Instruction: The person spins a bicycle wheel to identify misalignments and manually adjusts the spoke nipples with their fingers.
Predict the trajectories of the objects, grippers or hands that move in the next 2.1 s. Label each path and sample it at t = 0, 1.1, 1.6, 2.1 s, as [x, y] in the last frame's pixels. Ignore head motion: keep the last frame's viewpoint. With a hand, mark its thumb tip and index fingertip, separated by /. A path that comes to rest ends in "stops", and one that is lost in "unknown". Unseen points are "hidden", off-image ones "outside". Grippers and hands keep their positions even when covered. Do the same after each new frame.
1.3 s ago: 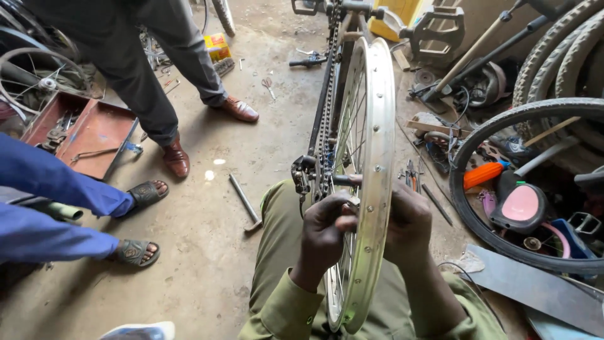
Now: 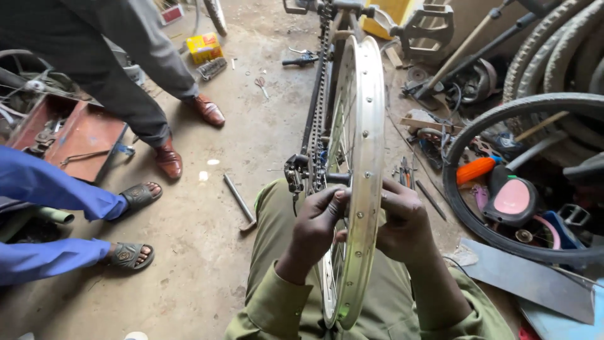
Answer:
small metal spoke wrench: hidden hidden [353, 202] [387, 203]
left hand: [345, 189]/[357, 202] [344, 184]/[362, 196] [350, 203]/[362, 207] [361, 225]/[362, 210]
right hand: [333, 226]/[351, 215] [334, 224]/[357, 218] [347, 226]/[364, 212] [383, 221]/[387, 212]

